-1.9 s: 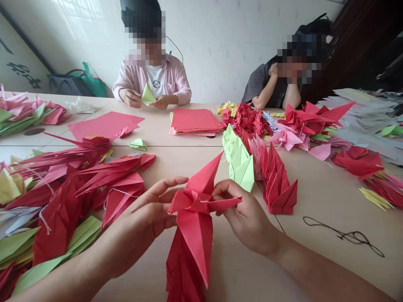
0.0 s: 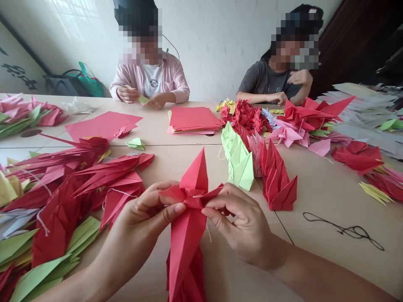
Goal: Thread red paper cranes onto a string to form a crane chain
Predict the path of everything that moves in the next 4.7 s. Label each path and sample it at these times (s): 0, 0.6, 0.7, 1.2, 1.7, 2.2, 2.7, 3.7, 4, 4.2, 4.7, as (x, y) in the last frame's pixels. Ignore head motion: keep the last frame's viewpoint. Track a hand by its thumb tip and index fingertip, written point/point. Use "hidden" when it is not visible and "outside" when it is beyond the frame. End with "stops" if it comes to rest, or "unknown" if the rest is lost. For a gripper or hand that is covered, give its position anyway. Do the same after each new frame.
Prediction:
red paper crane: (191, 201) (188, 209) (187, 210) (187, 208) (188, 216) (192, 203) (198, 206) (199, 184) (196, 189) (197, 190) (193, 195)
left hand: (186, 202)/(188, 207) (199, 220)/(195, 210) (197, 221)/(192, 213) (196, 221)/(191, 214) (193, 228)/(184, 224) (192, 209)/(185, 198) (190, 212)/(187, 188) (168, 187)/(169, 176) (167, 192)/(171, 183) (167, 196)/(170, 187) (167, 194)/(173, 187)
right hand: (207, 207)/(206, 216) (202, 223)/(202, 229) (202, 223)/(202, 230) (214, 211)/(207, 210) (205, 217)/(200, 217) (209, 202)/(209, 205) (210, 187)/(214, 204) (219, 174)/(214, 176) (215, 181)/(212, 180) (215, 182)/(215, 187) (214, 185)/(207, 191)

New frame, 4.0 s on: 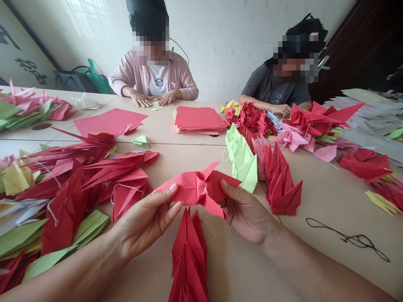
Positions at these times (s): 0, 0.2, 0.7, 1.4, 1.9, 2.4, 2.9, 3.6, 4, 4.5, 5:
red paper crane: (200, 188) (201, 189) (197, 194) (201, 249) (196, 262) (201, 214) (206, 180) (191, 179) (200, 174) (193, 172) (193, 172)
strung stack of red paper cranes: (190, 260) (190, 260) (190, 260) (190, 260) (190, 260) (190, 260) (190, 260) (190, 260) (190, 260) (190, 260) (197, 256)
left hand: (171, 190)/(176, 181) (171, 194)/(175, 185) (171, 191)/(177, 185) (194, 205)/(198, 202) (197, 213)/(201, 213) (175, 188)/(181, 177) (150, 168)/(174, 170) (176, 181)/(188, 185) (195, 203)/(196, 188) (195, 206)/(195, 196) (195, 210)/(195, 213)
right hand: (220, 181)/(216, 180) (220, 182)/(219, 187) (219, 186)/(212, 191) (208, 201)/(206, 216) (204, 209)/(199, 225) (218, 182)/(222, 202) (224, 174)/(228, 178) (217, 179)/(221, 185) (222, 175)/(228, 178) (221, 179)/(224, 176) (207, 193)/(205, 197)

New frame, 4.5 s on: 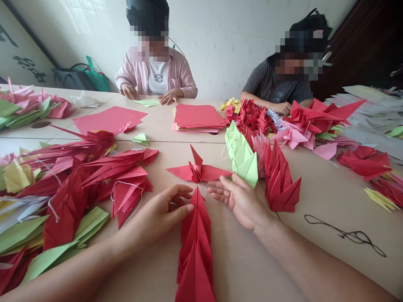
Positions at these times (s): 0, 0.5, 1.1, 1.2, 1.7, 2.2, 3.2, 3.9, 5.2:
red paper crane: hidden (196, 207) (203, 186) (203, 184) (205, 176) (196, 190) (192, 203) (191, 191) (193, 197)
strung stack of red paper cranes: (195, 247) (196, 251) (197, 251) (197, 250) (193, 246) (198, 258) stops
left hand: (195, 203)/(195, 193) (194, 207)/(194, 210) (199, 208)/(198, 184) (200, 209)/(197, 182) (196, 215)/(183, 177) (190, 193)/(188, 172) (179, 197)/(183, 198) (187, 194)/(187, 186) (190, 195)/(178, 192)
right hand: (220, 176)/(223, 174) (206, 191)/(205, 194) (219, 184)/(219, 189) (220, 185)/(219, 191) (224, 176)/(225, 182) (206, 206)/(200, 204) (206, 190)/(204, 185) (211, 190)/(203, 185) (208, 193)/(214, 194)

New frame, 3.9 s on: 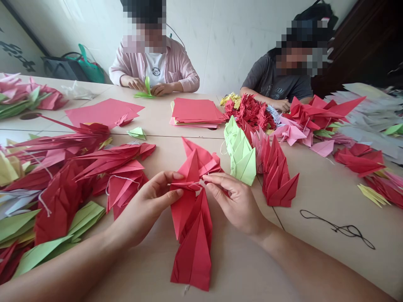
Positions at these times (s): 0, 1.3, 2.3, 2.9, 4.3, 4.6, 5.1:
red paper crane: (188, 186) (190, 191) (194, 195) stops
left hand: (184, 188)/(184, 181) (187, 190)/(175, 187) (194, 199)/(192, 195) (191, 208)/(193, 200) (193, 197)/(183, 205) (193, 195)/(180, 200) (194, 199)/(189, 198)
right hand: (208, 185)/(200, 180) (205, 188)/(211, 189) (204, 197)/(198, 201) (202, 201)/(197, 203) (201, 200)/(197, 201) (201, 200)/(196, 202) (203, 199)/(200, 204)

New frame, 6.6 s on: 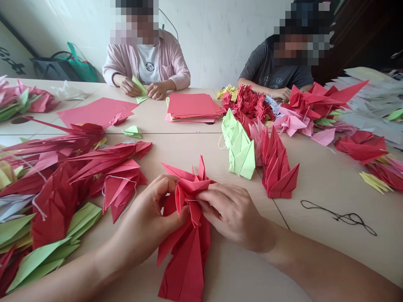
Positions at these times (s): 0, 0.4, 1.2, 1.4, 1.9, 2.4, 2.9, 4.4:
left hand: (187, 204)/(186, 203) (191, 199)/(181, 199) (191, 207)/(187, 198) (189, 208)/(184, 201) (190, 207)/(189, 195) (186, 198)/(179, 203) (182, 188)/(180, 198) (191, 193)/(189, 200)
right hand: (201, 199)/(196, 201) (201, 203)/(195, 204) (201, 201)/(197, 206) (201, 201)/(198, 207) (200, 199)/(195, 201) (201, 198)/(197, 200) (206, 192)/(200, 194) (197, 204)/(198, 209)

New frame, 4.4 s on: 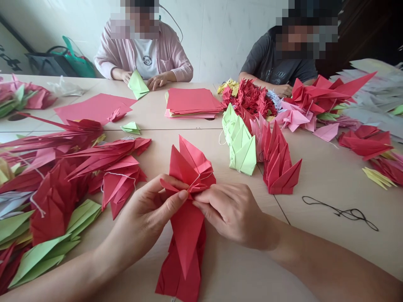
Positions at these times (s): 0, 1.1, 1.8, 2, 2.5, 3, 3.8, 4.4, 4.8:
left hand: (190, 189)/(188, 196) (189, 192)/(189, 186) (190, 195)/(191, 190) (190, 193)/(190, 193) (187, 189)/(189, 188) (186, 197)/(193, 192) (190, 201)/(185, 202) (187, 198)/(191, 197) (185, 194)/(191, 198)
right hand: (196, 200)/(198, 205) (198, 196)/(201, 203) (203, 190)/(203, 201) (201, 195)/(202, 204) (203, 199)/(202, 204) (200, 198)/(199, 198) (203, 198)/(207, 208) stops

